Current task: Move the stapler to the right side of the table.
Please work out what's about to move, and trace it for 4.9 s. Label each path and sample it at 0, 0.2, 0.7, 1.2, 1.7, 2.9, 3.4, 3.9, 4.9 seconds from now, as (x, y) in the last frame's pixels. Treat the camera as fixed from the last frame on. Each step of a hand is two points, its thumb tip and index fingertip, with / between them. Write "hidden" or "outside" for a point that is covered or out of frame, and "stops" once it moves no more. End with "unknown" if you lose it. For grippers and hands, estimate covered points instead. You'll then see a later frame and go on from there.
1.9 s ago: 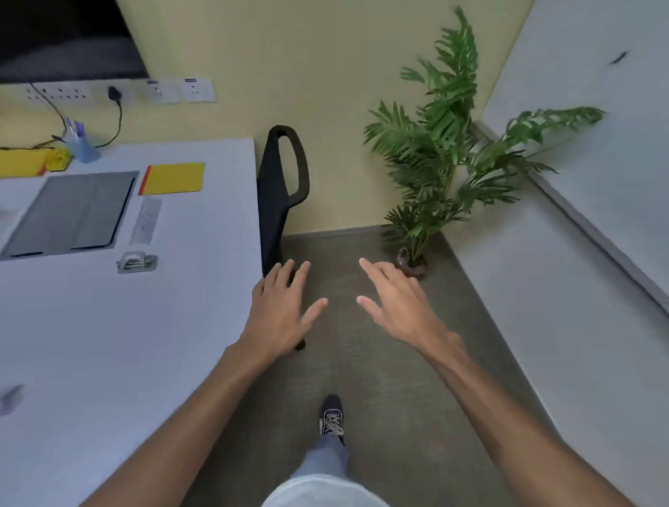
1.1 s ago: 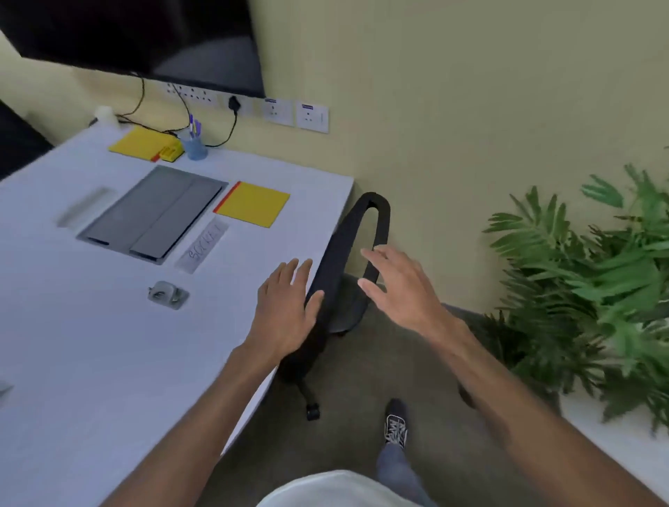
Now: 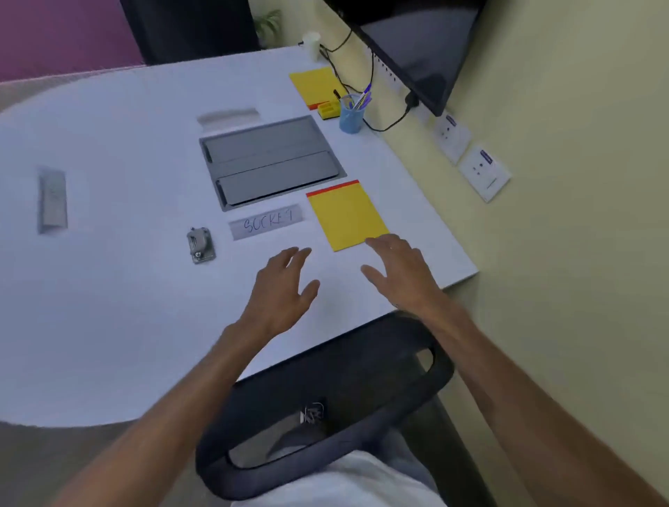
yellow notepad with red binding: (347, 214) (347, 214) (347, 214) (348, 213) (352, 208) (388, 177) stops
left hand: (316, 281)/(306, 248) (319, 265)/(310, 240) (348, 237)/(328, 228) (343, 228)/(335, 234) (337, 232)/(334, 227) (373, 202)/(374, 199) (331, 213)/(322, 212) (240, 255)/(215, 254) (194, 253)/(192, 253)
right hand: (365, 265)/(370, 239) (359, 248)/(362, 225) (370, 228)/(373, 212) (376, 214)/(384, 209) (384, 206)/(384, 202) (394, 203)/(393, 187) (353, 209)/(347, 192) (273, 268)/(254, 254) (267, 271)/(250, 254)

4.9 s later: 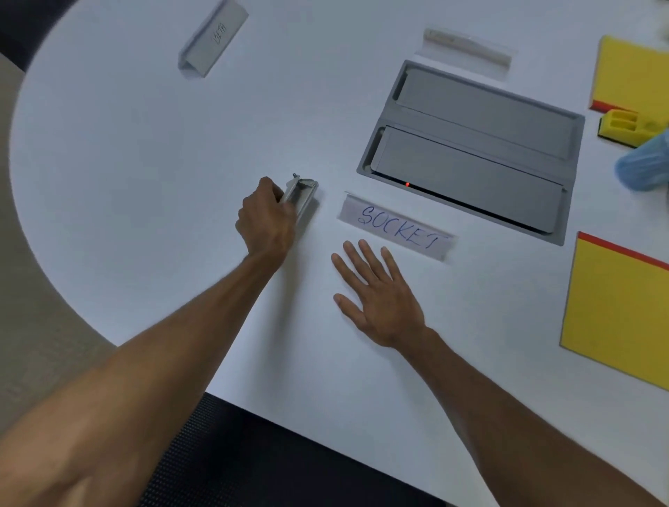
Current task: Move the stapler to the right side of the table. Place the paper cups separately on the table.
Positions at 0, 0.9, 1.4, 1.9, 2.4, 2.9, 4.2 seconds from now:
small grey stapler: (299, 199) (525, 286) (642, 265) (627, 223) (641, 230) stops
left hand: (277, 204)/(278, 201) (557, 289)/(532, 270) (570, 292)/(550, 249) (572, 297)/(557, 252) (567, 296)/(550, 254) (537, 311)/(530, 259) unknown
right hand: (340, 294)/(340, 255) (480, 307)/(538, 262) (628, 258)/outside (614, 218)/outside (623, 249)/outside (550, 341)/(568, 315) outside

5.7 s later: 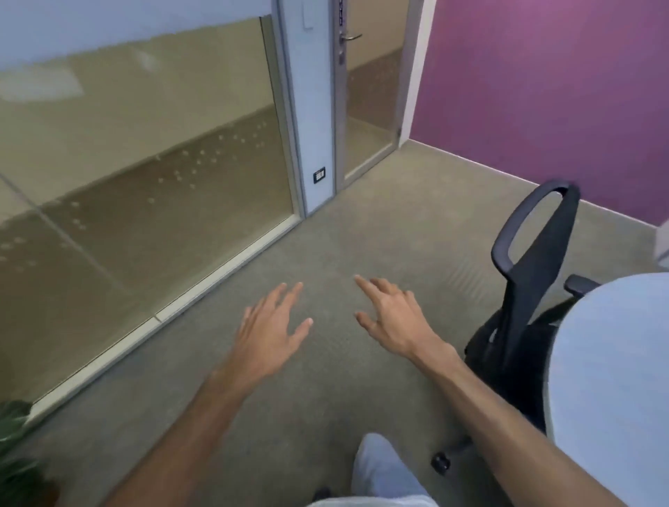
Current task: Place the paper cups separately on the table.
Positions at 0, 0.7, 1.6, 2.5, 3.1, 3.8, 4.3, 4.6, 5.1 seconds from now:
left hand: (308, 319)/(296, 282) (389, 153)/(384, 136) (494, 108)/(500, 102) outside outside outside outside outside outside
right hand: (358, 313)/(359, 276) (416, 164)/(422, 149) (517, 120)/(534, 116) outside outside outside outside outside outside

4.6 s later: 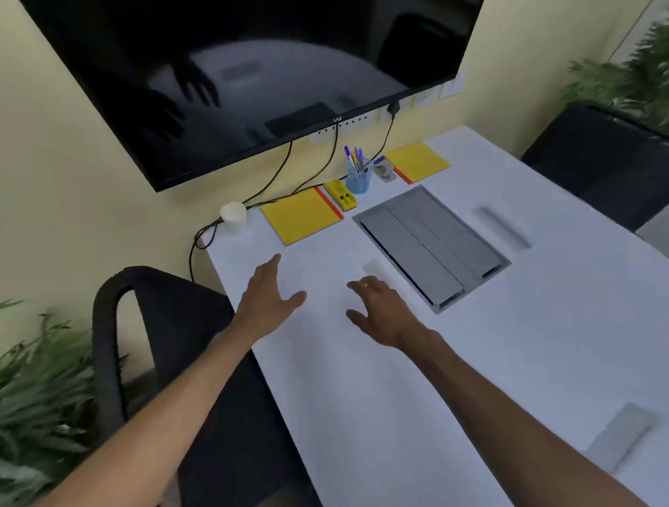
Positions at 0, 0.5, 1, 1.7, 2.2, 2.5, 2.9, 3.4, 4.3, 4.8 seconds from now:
white paper cup: (234, 217) (234, 217) (234, 217) (241, 220) (313, 255) (361, 285) (403, 309) (404, 300) (396, 326) (445, 389)
left hand: (305, 291)/(275, 254) (276, 255)/(240, 242) (255, 227)/(225, 230) (259, 224)/(234, 224) (329, 267)/(314, 252) (372, 287)/(360, 279) (414, 309)/(401, 296) (410, 296)/(396, 289) (400, 322)/(388, 314) (459, 395)/(445, 373)
right hand: (350, 309)/(352, 281) (290, 287)/(294, 260) (288, 274)/(298, 253) (286, 276)/(297, 254) (303, 274)/(317, 248) (348, 295)/(369, 278) (390, 314)/(411, 300) (419, 347)/(441, 335) (420, 348)/(459, 334) (496, 463)/(508, 452)

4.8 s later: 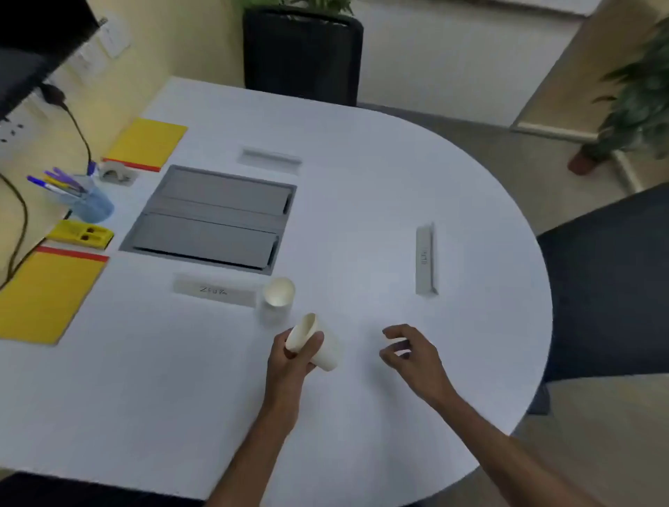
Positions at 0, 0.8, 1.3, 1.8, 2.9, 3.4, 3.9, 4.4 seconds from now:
white paper cup: (314, 342) outside outside outside outside outside (668, 39) (607, 35)
left hand: (324, 339)/(307, 327) outside outside outside outside outside (662, 35)/(646, 36) (605, 26)/(587, 41)
right hand: (383, 354)/(384, 338) outside outside outside outside outside (636, 57)/(619, 48) (568, 46)/(551, 42)

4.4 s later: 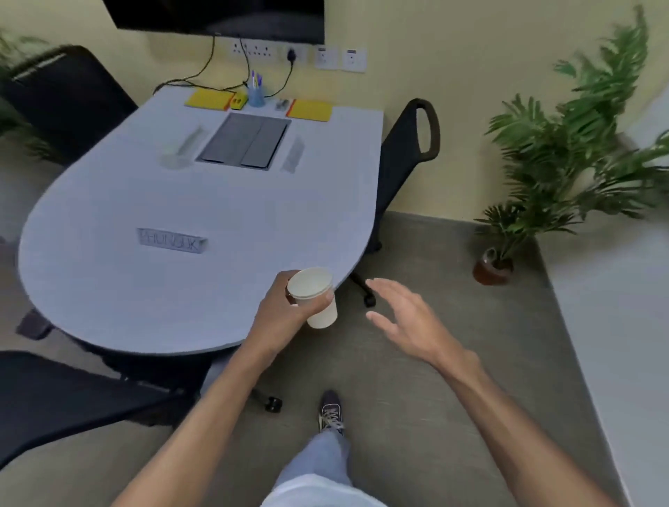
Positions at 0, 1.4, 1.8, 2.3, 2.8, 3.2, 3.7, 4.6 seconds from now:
white paper cup: hidden (241, 205) (227, 219) (219, 232) stops
white paper cup: (315, 297) (196, 193) (200, 213) (209, 228) (210, 235) (224, 213) (258, 179) (278, 164)
left hand: (331, 291)/(307, 271) (194, 180)/(180, 199) (198, 200)/(184, 221) (206, 217)/(192, 236) (208, 225)/(193, 244) (224, 200)/(207, 220) (266, 170)/(246, 182) (276, 170)/(251, 174)
right hand: (370, 311)/(369, 279) (251, 212)/(239, 201) (240, 226)/(230, 214) (231, 238)/(220, 226) (241, 239)/(225, 216) (253, 219)/(238, 204) (263, 187)/(251, 170) (279, 174)/(281, 162)

